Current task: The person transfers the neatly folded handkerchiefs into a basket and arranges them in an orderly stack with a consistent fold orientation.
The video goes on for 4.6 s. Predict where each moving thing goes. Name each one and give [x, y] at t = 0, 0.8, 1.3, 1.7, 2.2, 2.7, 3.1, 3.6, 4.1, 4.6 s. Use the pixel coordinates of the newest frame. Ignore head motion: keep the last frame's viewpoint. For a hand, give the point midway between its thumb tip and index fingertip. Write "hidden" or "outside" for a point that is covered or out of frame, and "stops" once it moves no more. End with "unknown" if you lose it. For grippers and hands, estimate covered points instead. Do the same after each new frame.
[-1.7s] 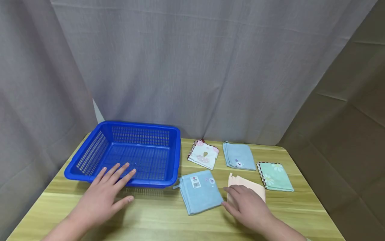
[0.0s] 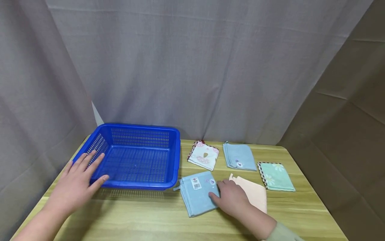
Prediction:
right hand: [221, 189] [219, 189] [219, 190] [218, 188] [216, 187] [216, 184] [215, 182] [214, 181] [212, 178] [212, 177]

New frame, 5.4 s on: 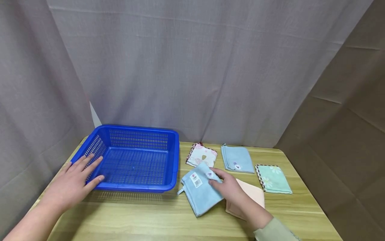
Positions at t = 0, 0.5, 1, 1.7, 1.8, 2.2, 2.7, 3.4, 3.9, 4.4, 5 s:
light blue folded handkerchief with barcode label: [202, 189] [206, 181] [209, 173] [204, 163] [202, 162] [195, 159] [187, 157] [174, 155] [166, 154] [156, 153] [149, 151]
right hand: [215, 174] [221, 167] [225, 161] [221, 154] [220, 154] [213, 152] [206, 151] [195, 149] [186, 148] [177, 146] [170, 144]

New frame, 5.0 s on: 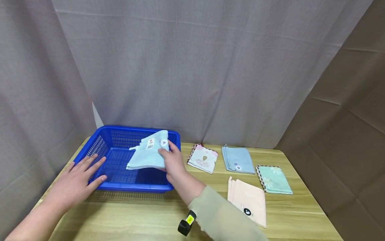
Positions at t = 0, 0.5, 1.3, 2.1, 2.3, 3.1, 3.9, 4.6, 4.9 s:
light blue folded handkerchief with barcode label: [149, 151] [144, 150] [140, 149] [139, 153] [139, 153] [140, 159] [140, 162] stops
right hand: [170, 144] [163, 143] [159, 142] [156, 146] [156, 147] [155, 153] [155, 156] [156, 158] [159, 156]

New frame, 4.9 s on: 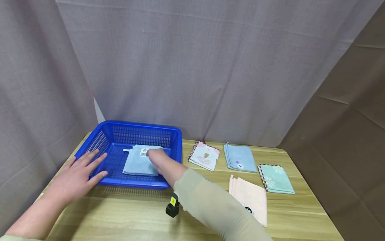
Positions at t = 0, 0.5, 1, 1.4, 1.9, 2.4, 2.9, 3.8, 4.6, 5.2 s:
right hand: [161, 153] [159, 151] [150, 154] [147, 159] [145, 163] [154, 166] [168, 168] [189, 176] [212, 190] [226, 195]

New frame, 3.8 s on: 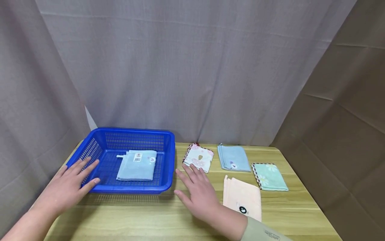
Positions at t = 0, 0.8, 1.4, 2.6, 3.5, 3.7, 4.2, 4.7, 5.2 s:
right hand: [183, 178] [206, 191] [220, 195] [247, 196] [260, 194] [261, 195] [260, 200] [259, 198] [258, 196]

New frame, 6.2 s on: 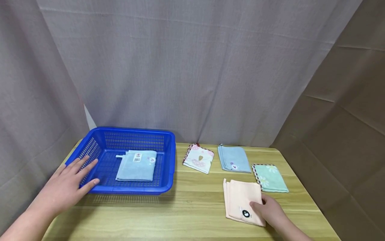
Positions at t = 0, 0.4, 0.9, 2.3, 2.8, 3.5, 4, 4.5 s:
peach folded handkerchief with black logo: [244, 202] [244, 200] [243, 200] [235, 195] [229, 192] [218, 186] [209, 182] [202, 179]
right hand: [258, 198] [259, 195] [259, 191] [251, 186] [246, 181] [235, 175] [226, 172] [220, 169]

